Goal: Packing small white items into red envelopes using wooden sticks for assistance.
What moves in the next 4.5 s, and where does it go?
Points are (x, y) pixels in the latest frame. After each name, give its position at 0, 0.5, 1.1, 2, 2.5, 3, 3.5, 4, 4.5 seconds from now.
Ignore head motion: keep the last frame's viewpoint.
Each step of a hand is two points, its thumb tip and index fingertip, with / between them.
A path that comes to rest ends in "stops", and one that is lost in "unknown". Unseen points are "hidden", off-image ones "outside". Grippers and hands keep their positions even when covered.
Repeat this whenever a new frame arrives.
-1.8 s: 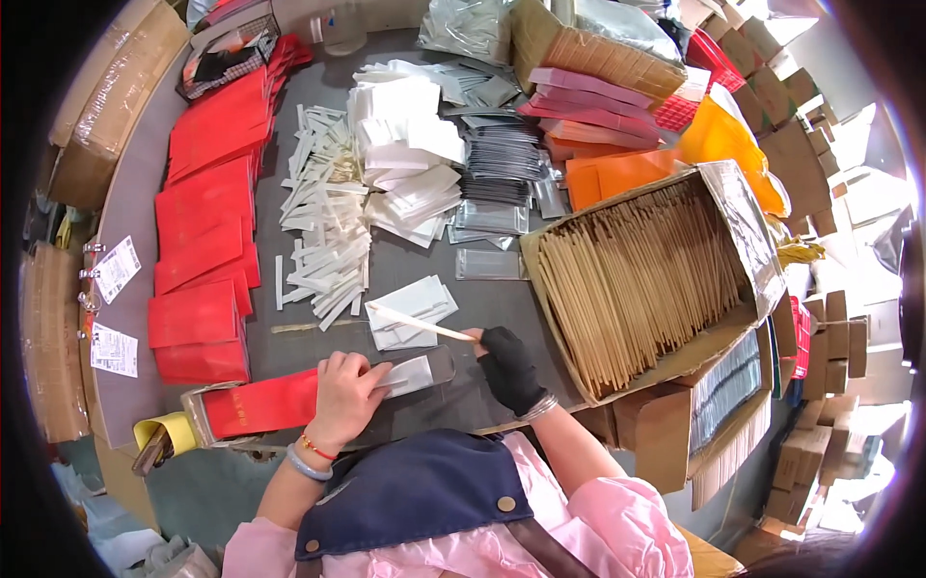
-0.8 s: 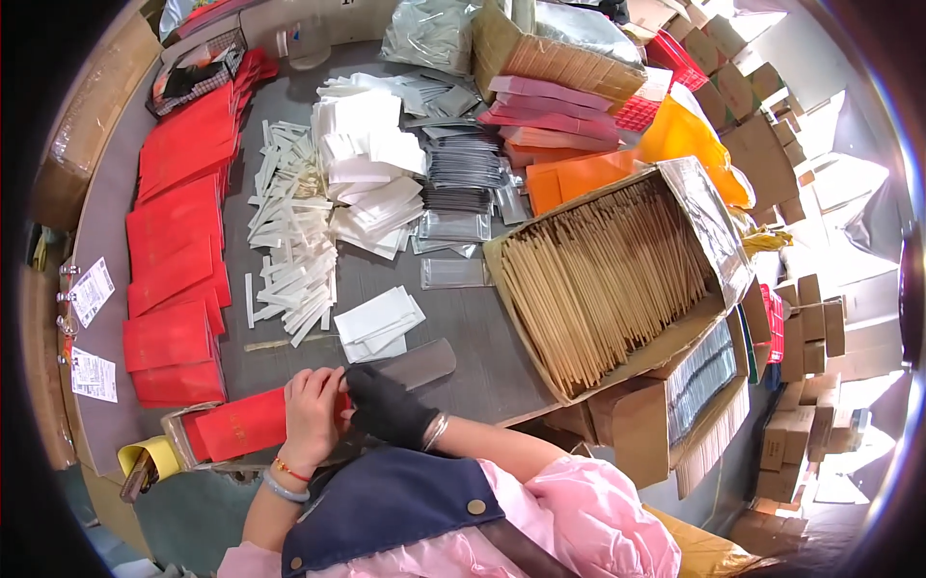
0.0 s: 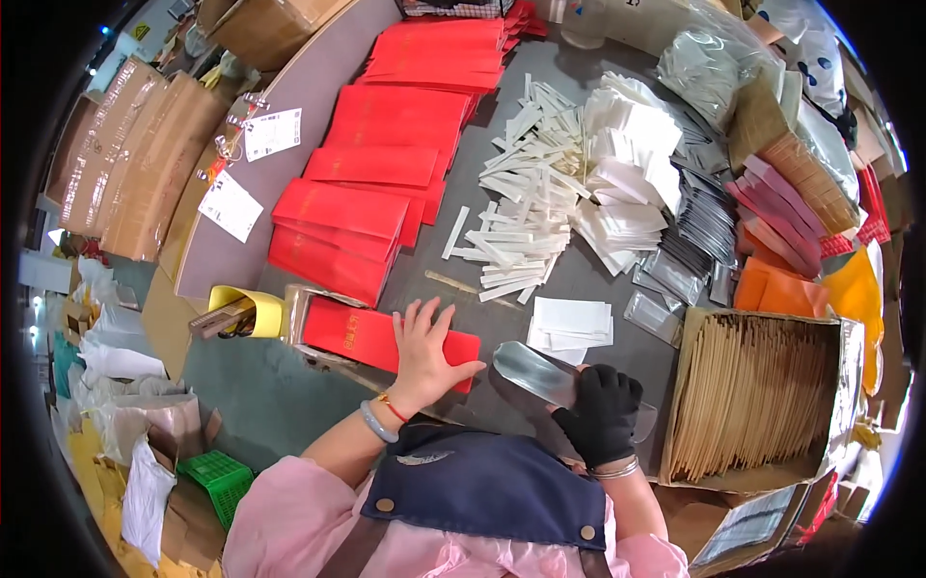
metal guide blade: (567, 390) (527, 380) (534, 386) (534, 386) (534, 386) (534, 386) (576, 373) (562, 391) (520, 378)
red envelope: (388, 342) (393, 338) (392, 342) (392, 342) (392, 342) (400, 347) (390, 293) (342, 205) (342, 205)
pair of wooden chopsticks: hidden hidden hidden (772, 386) (560, 363) (538, 374) hidden hidden hidden
white napkin with small packet: hidden hidden hidden (566, 312) (524, 381) (511, 374) hidden hidden hidden
left hand: (476, 365)/(450, 310) (476, 352)/(463, 301) (479, 269)/(476, 264) (542, 321)/(541, 309) (495, 387)/(503, 355) (492, 397)/(509, 350) (453, 338)/(468, 331) (478, 365)/(448, 306) (493, 304)/(493, 292)
right hand: (554, 412)/(580, 372) (492, 399)/(512, 354) (731, 434)/(741, 425) (743, 424)/(745, 417) (603, 395)/(601, 384) (575, 386)/(578, 371) (555, 409)/(575, 372) (546, 412)/(571, 373) (609, 381)/(629, 357)

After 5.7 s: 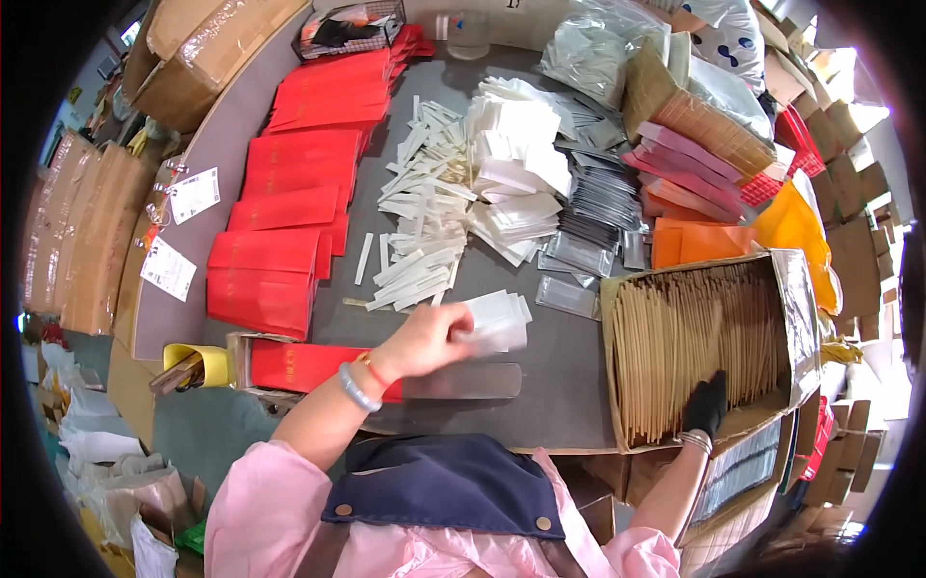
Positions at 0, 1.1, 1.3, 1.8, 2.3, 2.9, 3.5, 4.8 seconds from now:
metal guide blade: (454, 381) (474, 368) (491, 366) (507, 380) (461, 382) (461, 382) (461, 382) (478, 370)
red envelope: (323, 370) (352, 370) (322, 349) (266, 259) stops
red envelope: hidden hidden (291, 375) (328, 365) (327, 367) (327, 367) (327, 367) (354, 367)
white napkin with small packet: hidden hidden hidden hidden hidden (486, 310) (470, 364) hidden
left hand: (472, 350)/(469, 331) (436, 391)/(450, 360) (393, 369)/(409, 360) (415, 375)/(376, 325) (391, 317)/(382, 296) (472, 324)/(466, 307) (457, 374)/(453, 357) (435, 386)/(448, 352)
right hand: (704, 383)/(710, 376) (454, 391)/(466, 352) (494, 394)/(508, 355) (493, 401)/(511, 360) (499, 376)/(513, 337) (691, 380)/(695, 380) (701, 381)/(707, 377) (447, 394)/(458, 358)

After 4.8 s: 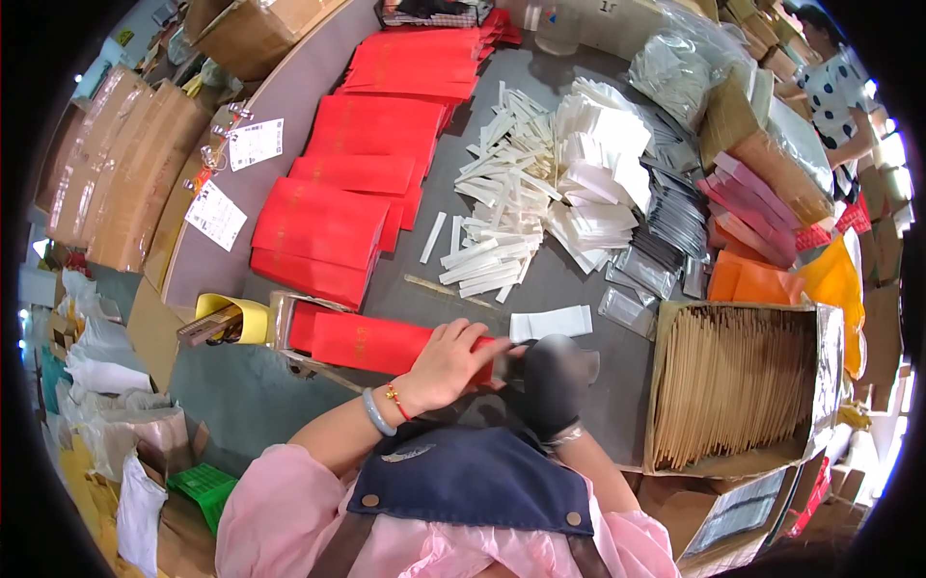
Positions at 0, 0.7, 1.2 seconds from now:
metal guide blade: (521, 367) (545, 379) (498, 372)
red envelope: (401, 347) (323, 201) (323, 201)
left hand: (479, 377)/(499, 346) (458, 366)/(428, 312) (451, 320)/(435, 281)
right hand: (490, 387)/(508, 353) (534, 401)/(556, 366) (497, 384)/(514, 339)

